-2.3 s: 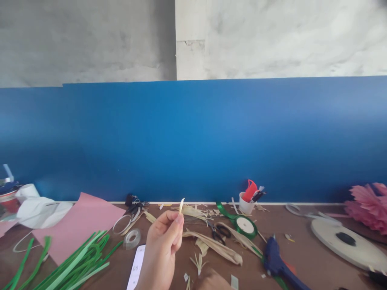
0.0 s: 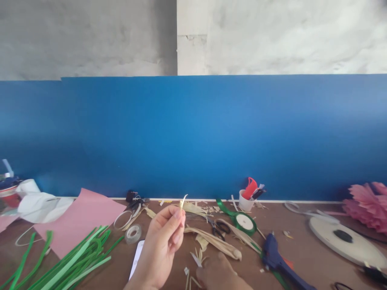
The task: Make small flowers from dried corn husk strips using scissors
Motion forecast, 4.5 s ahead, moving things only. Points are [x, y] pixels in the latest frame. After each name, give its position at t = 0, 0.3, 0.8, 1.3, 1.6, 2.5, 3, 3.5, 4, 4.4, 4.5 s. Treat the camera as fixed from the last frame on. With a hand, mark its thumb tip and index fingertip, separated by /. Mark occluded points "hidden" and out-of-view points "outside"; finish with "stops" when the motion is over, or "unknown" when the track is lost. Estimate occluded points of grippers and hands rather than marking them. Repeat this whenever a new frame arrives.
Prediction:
small corn husk flower: [183, 203] [181, 201] [182, 200] [189, 206] [198, 215] [206, 222] [203, 224] [201, 218] [202, 225] stops
left hand: [183, 210]/[181, 224] [182, 207]/[179, 222] [182, 205]/[180, 217] [189, 212]/[189, 223] [197, 218]/[194, 239] [203, 228]/[202, 238] [198, 231]/[199, 237] [202, 225]/[200, 235] [200, 230]/[201, 237] stops
right hand: [194, 283]/[189, 269] [196, 276]/[192, 261] [228, 254]/[218, 259] [196, 244]/[196, 247] [201, 217]/[199, 217] [204, 222]/[204, 232] [201, 224]/[200, 232] [205, 224]/[202, 218] [211, 227]/[209, 235] stops

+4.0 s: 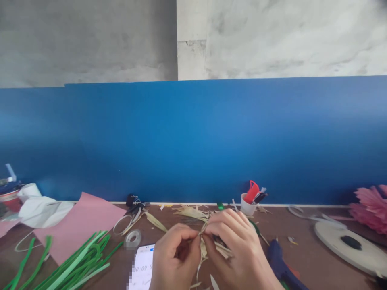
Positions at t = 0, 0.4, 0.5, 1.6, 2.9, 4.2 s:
small corn husk flower: [203, 230] [201, 230] [202, 230] [194, 224] [200, 218] [207, 218]
left hand: [201, 237]/[202, 244] [199, 236]/[200, 244] [199, 236]/[200, 245] [191, 235]/[195, 249] [199, 225]/[203, 245] [201, 224]/[202, 234]
right hand: [212, 233]/[209, 241] [212, 234]/[210, 243] [212, 235]/[211, 243] [206, 228]/[200, 232] [202, 227]/[198, 231] [205, 222]/[204, 231]

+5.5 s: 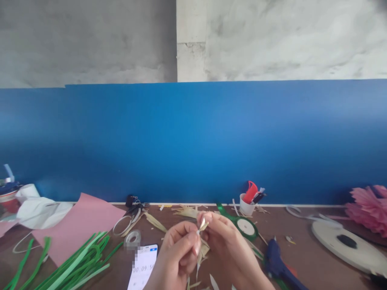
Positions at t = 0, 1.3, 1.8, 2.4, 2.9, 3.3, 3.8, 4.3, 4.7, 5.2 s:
small corn husk flower: [203, 225] [192, 220] [197, 211] [202, 212] [201, 215] [196, 209] [199, 210] [192, 215] [193, 215] [189, 219]
left hand: [199, 229]/[195, 240] [194, 219]/[189, 234] [198, 223]/[194, 226] [203, 225]/[199, 229] [201, 224]/[200, 224] [198, 220]/[200, 221] [197, 222]/[198, 223] [191, 222]/[193, 227] [191, 223]/[194, 230] [187, 227]/[192, 235]
right hand: [205, 214]/[203, 225] [209, 219]/[208, 208] [197, 221]/[199, 225] [199, 220]/[204, 228] [198, 219]/[202, 227] [196, 217]/[196, 218] [196, 216]/[199, 223] [199, 225]/[194, 229] [202, 224]/[195, 228] [199, 227]/[191, 235]

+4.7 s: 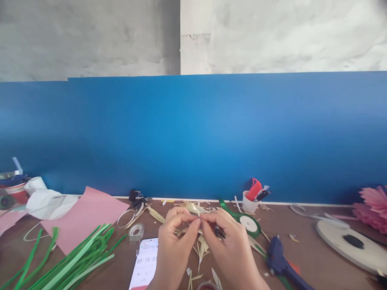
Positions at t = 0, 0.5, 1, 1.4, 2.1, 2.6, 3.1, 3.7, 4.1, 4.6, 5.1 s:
right hand: [205, 220]/[198, 224] [202, 222]/[195, 230] [200, 221]/[194, 228] [202, 219]/[195, 224] [198, 222]/[191, 227] [200, 219]/[193, 225] [202, 220]/[198, 230] [202, 217]/[198, 227] [202, 216]/[199, 228] [202, 220]/[196, 227] [199, 218]/[195, 227]

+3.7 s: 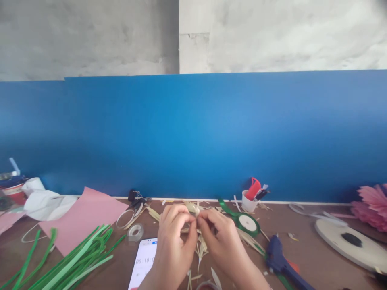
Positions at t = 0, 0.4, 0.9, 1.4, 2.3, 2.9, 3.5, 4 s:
small corn husk flower: [197, 211] [198, 210] [195, 211] [196, 209] [191, 212] [195, 209] [188, 213] [189, 210]

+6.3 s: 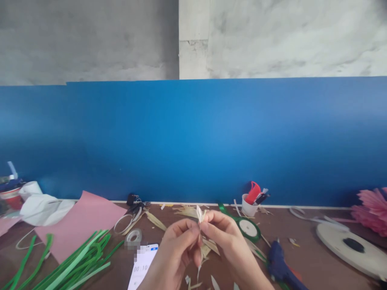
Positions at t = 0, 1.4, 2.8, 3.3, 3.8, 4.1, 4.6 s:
small corn husk flower: [200, 215] [211, 223] [214, 232] [212, 229] [216, 235] [213, 233] [211, 233]
left hand: [200, 223]/[198, 240] [195, 239]/[204, 241] [204, 240]/[203, 248] [201, 235]/[201, 243] [196, 243]/[203, 238] [191, 239]/[201, 240] [191, 239]/[201, 240]
right hand: [201, 221]/[202, 228] [209, 223]/[212, 230] [211, 232]/[214, 238] [203, 236]/[209, 239] [207, 236]/[213, 247] [204, 235]/[209, 245] [216, 221]/[220, 236]

